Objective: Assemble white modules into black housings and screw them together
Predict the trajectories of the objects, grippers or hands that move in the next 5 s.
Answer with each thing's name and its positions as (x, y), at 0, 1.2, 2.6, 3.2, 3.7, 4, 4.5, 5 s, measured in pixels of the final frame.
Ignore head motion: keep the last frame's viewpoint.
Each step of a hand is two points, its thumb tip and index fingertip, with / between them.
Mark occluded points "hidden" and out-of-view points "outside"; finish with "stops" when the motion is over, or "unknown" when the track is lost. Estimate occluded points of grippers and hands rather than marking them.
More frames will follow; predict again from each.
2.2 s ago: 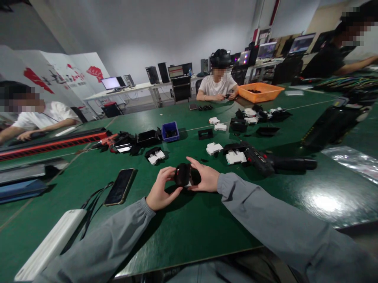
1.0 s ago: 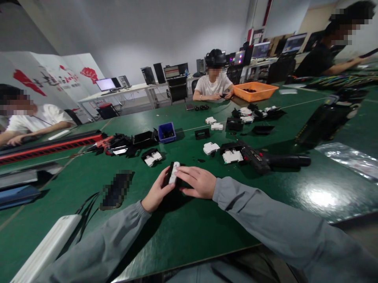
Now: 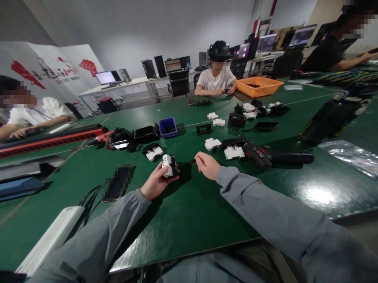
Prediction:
black housing with white module fitted: (169, 166) (176, 171) (179, 176) (178, 175) (178, 176) (177, 174) (171, 172) (173, 173)
left hand: (168, 167)/(171, 161) (182, 181)/(175, 161) (180, 185)/(178, 163) (181, 185)/(177, 162) (182, 185)/(177, 162) (178, 181)/(175, 162) (170, 171)/(173, 163) (171, 173)/(175, 164)
right hand: (195, 159)/(195, 164) (181, 177)/(185, 178) (184, 188)/(189, 187) (184, 183)/(188, 186) (185, 183)/(188, 185) (184, 181)/(191, 184) (195, 154)/(194, 151) (196, 154)/(197, 155)

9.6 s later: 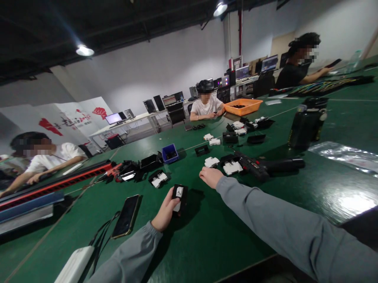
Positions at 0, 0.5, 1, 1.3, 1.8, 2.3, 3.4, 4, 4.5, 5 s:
black housing with white module fitted: (179, 198) (179, 198) (175, 196) (174, 193) (177, 195) (177, 195) (178, 193) (180, 198) (178, 195) (165, 192)
black cordless drill: (257, 169) (257, 169) (257, 169) (257, 169) (257, 169) (257, 169) (257, 169) (257, 169) (255, 168) (263, 148)
left hand: (179, 198)/(178, 186) (179, 198)/(178, 186) (180, 197)/(173, 184) (179, 198)/(172, 184) (182, 201)/(176, 185) (183, 201)/(177, 185) (183, 201)/(177, 185) (184, 202)/(181, 187) (182, 199)/(179, 185) (163, 187)/(169, 185)
right hand: (201, 177)/(201, 177) (201, 177)/(202, 178) (196, 183)/(198, 184) (185, 198)/(188, 200) (186, 199)/(189, 200) (185, 198)/(188, 200) (179, 199)/(190, 202) (219, 171)/(222, 174) (265, 171)/(255, 162) (257, 163)/(255, 157)

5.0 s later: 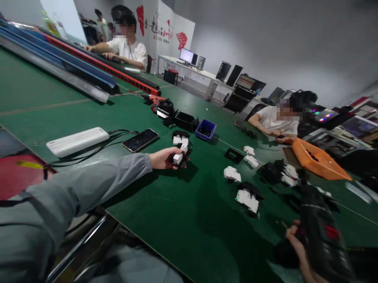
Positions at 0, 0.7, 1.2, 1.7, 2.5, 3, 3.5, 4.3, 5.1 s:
black cordless drill: (322, 236) (234, 196) stops
left hand: (182, 151)/(186, 154) (184, 163)/(187, 146) (184, 164)/(187, 145) (185, 166)/(188, 147) (185, 168)/(188, 147) (184, 169)/(186, 147) (182, 169)/(187, 147) (181, 168)/(186, 147) (184, 164)/(185, 148)
right hand: (287, 231)/(289, 223) (234, 210)/(224, 206) stops

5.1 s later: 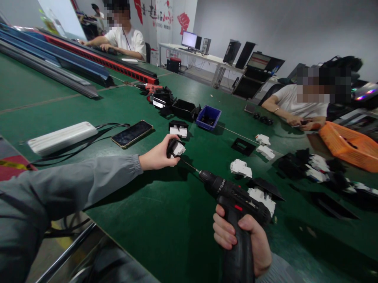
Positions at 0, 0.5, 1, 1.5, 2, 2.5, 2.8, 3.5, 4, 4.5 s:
black cordless drill: (238, 201) (239, 202) (239, 202) (239, 202) (239, 203) (241, 206) (245, 208) (262, 214) (260, 216) (254, 213)
left hand: (179, 159)/(180, 140) (179, 159)/(181, 141) (180, 160)/(181, 141) (179, 160)/(181, 141) (178, 161)/(181, 141) (178, 160)/(181, 141) (178, 163)/(183, 142) (180, 162)/(184, 142) (179, 161)/(183, 141) (177, 152)/(183, 131)
right hand: (239, 222)/(224, 215) (240, 224)/(226, 217) (240, 224)/(225, 216) (240, 224)/(225, 217) (240, 227)/(228, 221) (240, 230)/(224, 223) (240, 231)/(222, 225) (243, 231)/(229, 224) (241, 230)/(223, 219) (238, 214)/(221, 200)

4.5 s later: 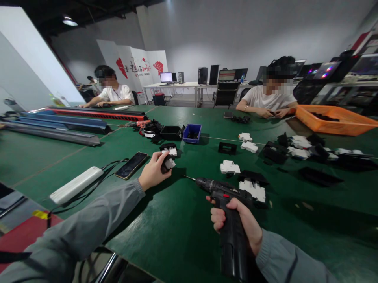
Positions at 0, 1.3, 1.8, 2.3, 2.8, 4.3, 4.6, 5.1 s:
black housing with white module fitted: (168, 164) (186, 154) stops
black cordless drill: (227, 196) outside outside (325, 214) (308, 201) stops
black plastic housing: (253, 177) (253, 177) (253, 177) (253, 177) (253, 177) (197, 178) (195, 182) (197, 183)
white module: (252, 190) (252, 190) (252, 190) (252, 190) (252, 190) (212, 196) (216, 193) (208, 201)
left hand: (169, 169)/(169, 152) (188, 182)/(194, 181) (187, 183)/(192, 183) (187, 182)/(192, 182) (188, 182)/(193, 182) (189, 182)/(192, 178) (189, 184)/(193, 169) (189, 185)/(196, 171)
right hand: (224, 204)/(210, 198) outside outside (330, 224)/(328, 225) (258, 192)/(275, 179) (222, 198)/(213, 192) (210, 199)/(218, 179) (207, 210)/(203, 187)

